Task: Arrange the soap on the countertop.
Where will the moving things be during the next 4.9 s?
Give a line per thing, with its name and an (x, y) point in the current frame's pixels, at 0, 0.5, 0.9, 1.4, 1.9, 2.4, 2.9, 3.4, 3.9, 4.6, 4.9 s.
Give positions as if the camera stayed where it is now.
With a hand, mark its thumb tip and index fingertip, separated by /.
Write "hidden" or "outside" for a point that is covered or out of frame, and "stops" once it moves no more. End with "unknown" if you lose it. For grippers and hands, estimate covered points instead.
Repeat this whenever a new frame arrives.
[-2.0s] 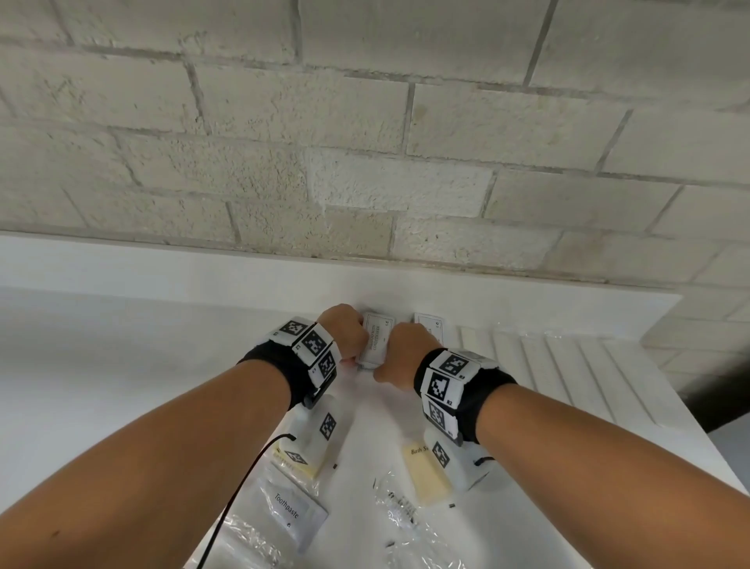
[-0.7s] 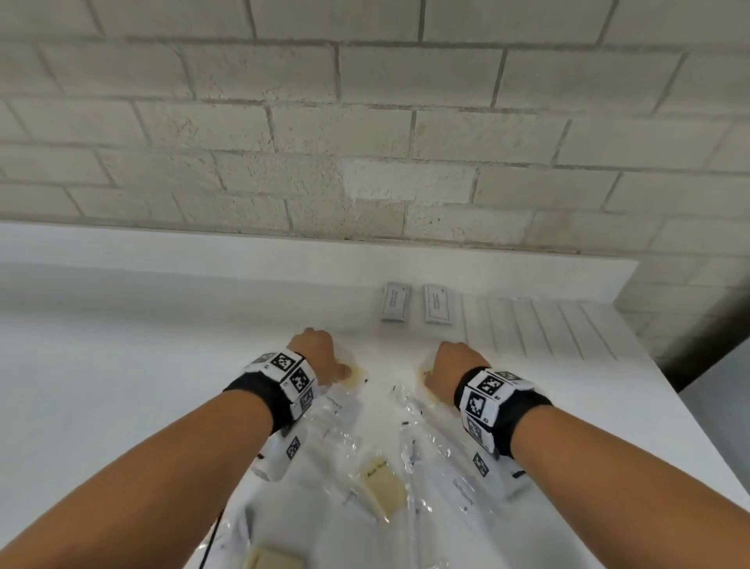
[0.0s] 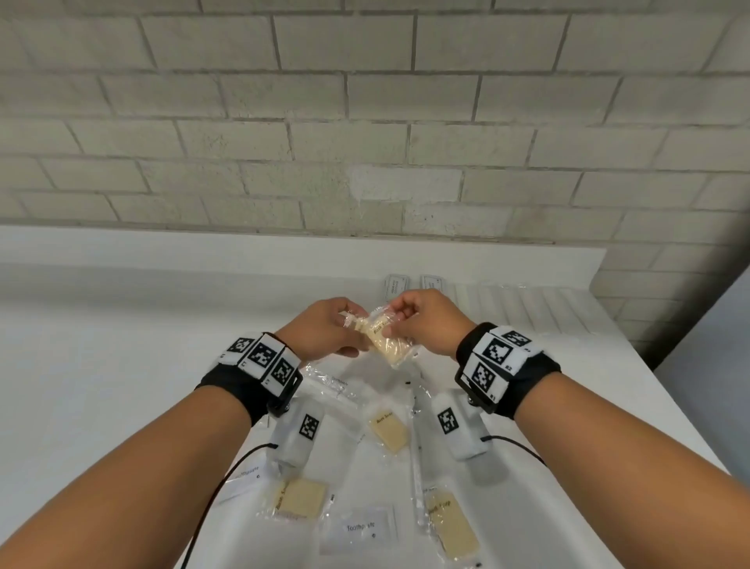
wrapped yellow soap bar: (384, 337) (350, 374) (342, 405) (266, 460) (257, 480) (267, 487) (263, 477) (259, 467) (255, 455) (214, 316) (209, 303)
wrapped yellow soap bar: (389, 431) (389, 431) (389, 431) (378, 424) (337, 447) (285, 477) hidden hidden hidden hidden hidden
wrapped yellow soap bar: (300, 497) (300, 497) (300, 497) (300, 497) (300, 497) (300, 497) (300, 497) (300, 497) (316, 449) (277, 349) (266, 330)
wrapped yellow soap bar: (451, 524) (451, 524) hidden hidden hidden hidden (444, 500) (443, 492) hidden hidden hidden
left hand: (368, 348)/(368, 324) (353, 380)/(354, 342) (360, 410)/(370, 379) (276, 442)/(305, 394) (268, 445)/(282, 413) (288, 424)/(296, 431) (308, 503)/(272, 462) (291, 524)/(256, 494) (292, 481)/(288, 440) (244, 324)/(238, 308) (235, 305)/(230, 296)
right hand: (382, 335)/(383, 316) (349, 366)/(360, 349) (346, 396)/(357, 388) (382, 441)/(390, 424) (346, 437)/(356, 429) (291, 457)/(295, 429) (461, 535)/(474, 507) (452, 548)/(475, 540) (317, 511)/(330, 480) (276, 334)/(288, 326) (292, 355)/(307, 347)

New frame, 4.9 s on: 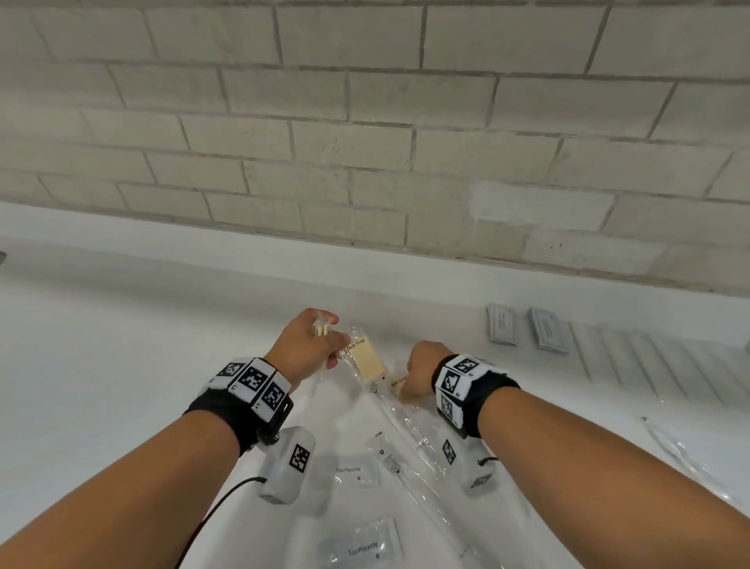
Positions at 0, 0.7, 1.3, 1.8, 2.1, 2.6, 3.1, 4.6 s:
wrapped yellow soap bar: (320, 330) (335, 309) (391, 314) (427, 314) (420, 312) hidden hidden hidden
wrapped yellow soap bar: (366, 359) (379, 340) (432, 338) hidden hidden hidden hidden hidden
wrapped yellow soap bar: (400, 386) (418, 315) (439, 329) (459, 310) (455, 317) (461, 317) (464, 321) (468, 318)
left hand: (348, 335)/(340, 322) (354, 320)/(349, 308) (414, 310)/(399, 306) (436, 300)/(425, 304) (426, 300)/(412, 299) (454, 295)/(442, 308) (464, 314)/(450, 318) (455, 316)/(456, 316)
right hand: (399, 395)/(416, 388) (418, 311)/(424, 316) (434, 319)/(436, 310) (463, 297)/(468, 300) (456, 304)/(473, 305) (463, 331)/(477, 329) (464, 329)/(459, 317) (463, 335)/(475, 329)

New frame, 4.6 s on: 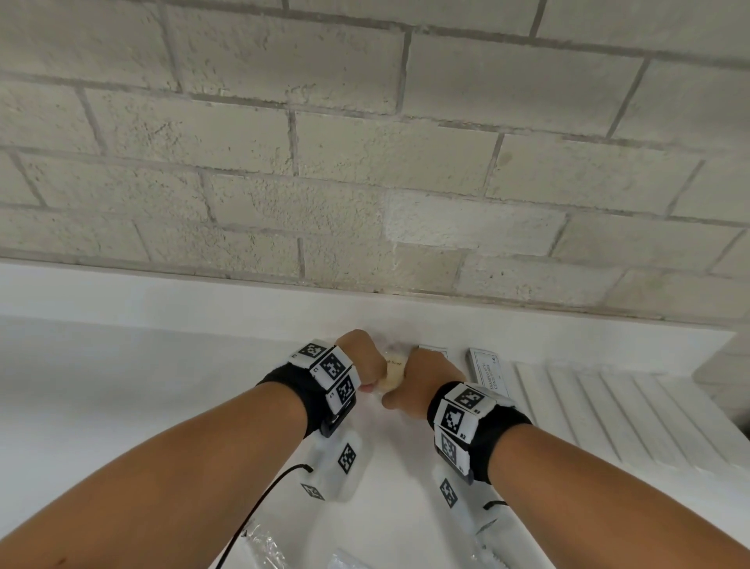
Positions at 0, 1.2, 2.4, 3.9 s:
wrapped yellow soap bar: hidden (330, 372) (343, 366) (348, 364)
left hand: (377, 370)/(377, 373) (326, 351)/(295, 376) (325, 356)/(330, 364) (329, 358)/(330, 343)
right hand: (386, 401)/(402, 387) (357, 391)/(365, 368) (340, 394)/(357, 371) (347, 393)/(364, 376)

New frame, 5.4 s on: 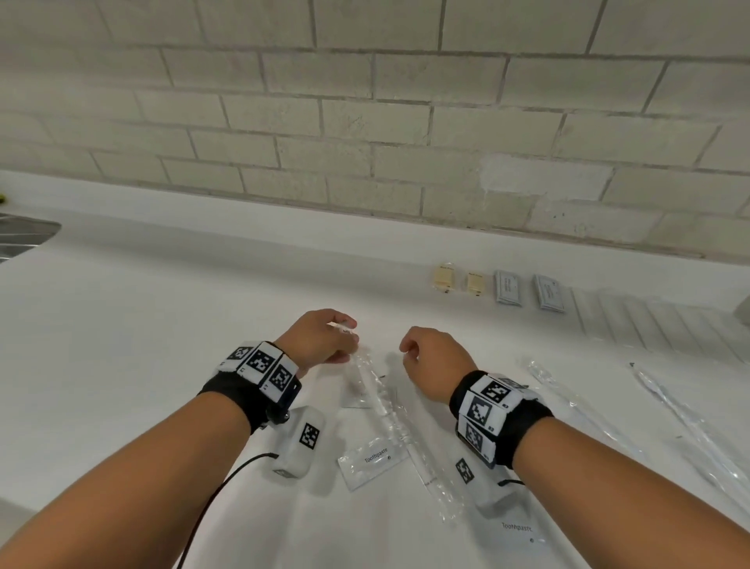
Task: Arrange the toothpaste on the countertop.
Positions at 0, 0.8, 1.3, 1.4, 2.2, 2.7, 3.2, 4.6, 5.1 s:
white toothpaste sachet: (443, 369) (443, 369) (444, 365) (447, 363) (505, 488) (533, 448) (592, 397) (583, 451) (585, 428)
white toothpaste sachet: (516, 526) (516, 526) (516, 526) (516, 526) (516, 526) (545, 519) (602, 457) hidden hidden
white toothpaste sachet: (371, 460) (371, 460) (371, 460) (376, 461) (455, 405) (451, 392) (539, 369) (511, 408) (511, 429)
white toothpaste sachet: (359, 397) (359, 397) (398, 425) (393, 454) hidden hidden hidden hidden hidden
white toothpaste sachet: hidden hidden hidden hidden (617, 458) hidden hidden hidden (663, 437)
toothbrush in clear wrapper: (384, 405) (344, 435) stops
left hand: (352, 348)/(355, 331) (373, 397)/(368, 370) (394, 430)/(382, 416) (386, 465)/(379, 433) (468, 441)/(472, 423) (478, 433)/(481, 412) (610, 414)/(611, 399) (567, 433)/(568, 384) (587, 422)/(586, 422)
right hand: (410, 350)/(402, 345) (420, 393)/(433, 383) (451, 373)/(462, 367) (447, 366)/(457, 353) (523, 563)/(513, 503) (551, 502)/(565, 492) (600, 449)/(619, 438) (608, 510)/(622, 484) (646, 472)/(646, 457)

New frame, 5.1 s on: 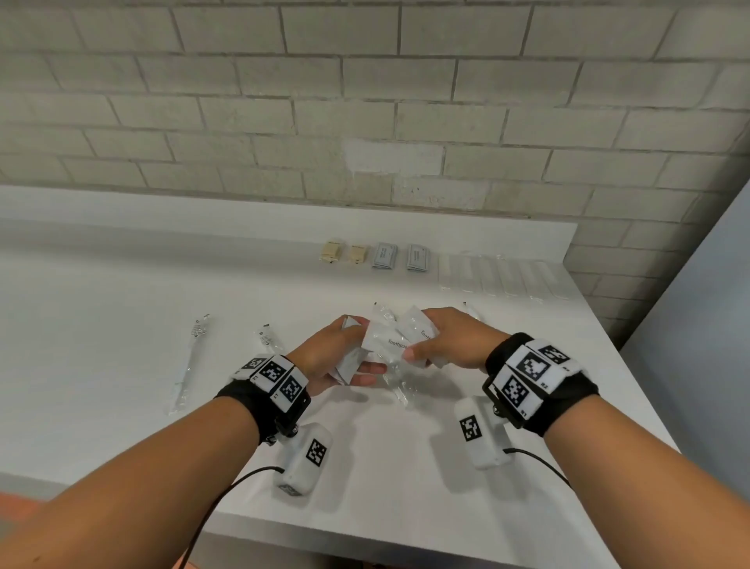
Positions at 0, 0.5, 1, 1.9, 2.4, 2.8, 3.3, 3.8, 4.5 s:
white toothpaste sachet: (384, 338) (342, 303) hidden hidden hidden hidden hidden hidden hidden
white toothpaste sachet: (348, 354) (304, 315) (237, 282) (239, 264) (248, 264) (242, 258) (240, 257) (237, 260) (239, 247)
white toothpaste sachet: (416, 328) (368, 298) (279, 278) (257, 255) (282, 258) (275, 264) (278, 260) (267, 253) (286, 252)
left hand: (374, 328)/(378, 330) (325, 308)/(327, 293) (248, 264)/(265, 262) (249, 251)/(263, 255) (256, 252)/(272, 256) (251, 248)/(265, 249) (250, 248)/(263, 248) (244, 253)/(259, 248) (238, 249)/(231, 244)
right hand: (405, 355)/(408, 346) (360, 305)/(354, 302) (272, 284)/(281, 284) (255, 263)/(255, 258) (271, 261)/(283, 258) (261, 258)/(274, 260) (280, 259)/(271, 254) (266, 247)/(259, 250) (291, 255)/(290, 250)

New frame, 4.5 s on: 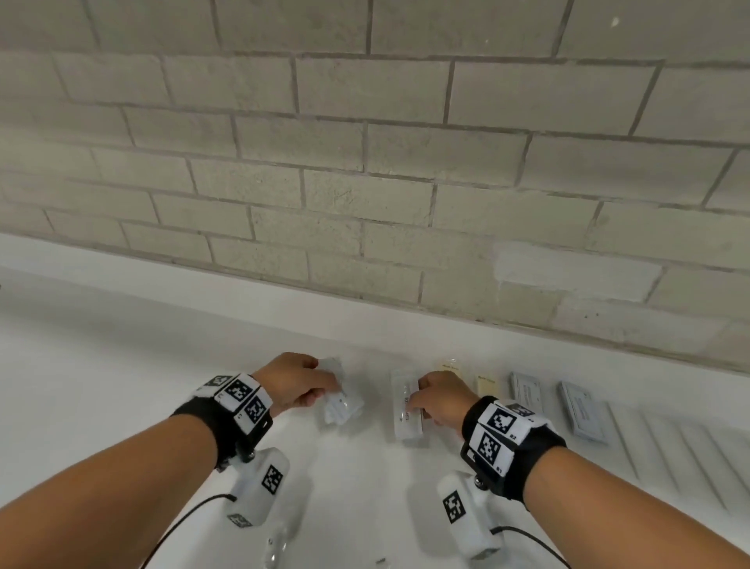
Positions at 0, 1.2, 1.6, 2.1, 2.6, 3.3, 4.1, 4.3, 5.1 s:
white toothpaste sachet: (339, 393) hidden hidden (369, 361) (365, 361) (366, 361) (372, 360) (372, 359) (371, 367)
white toothpaste sachet: (407, 406) (407, 370) (409, 365) (405, 361) hidden hidden hidden hidden (406, 377)
left hand: (335, 392)/(326, 383) (398, 360)/(393, 356) (393, 360)/(401, 359) (367, 332)/(368, 335) (357, 363)/(347, 375) (359, 358)/(355, 364) (356, 365)/(365, 369) (357, 366)/(364, 369) (315, 507)/(271, 490)
right hand: (411, 408)/(414, 405) (406, 396)/(416, 390) (405, 383)/(416, 380) (395, 375)/(408, 369) (374, 374)/(369, 365) (363, 382)/(373, 373) (371, 374)/(378, 372) (370, 373)/(376, 371) outside/(395, 565)

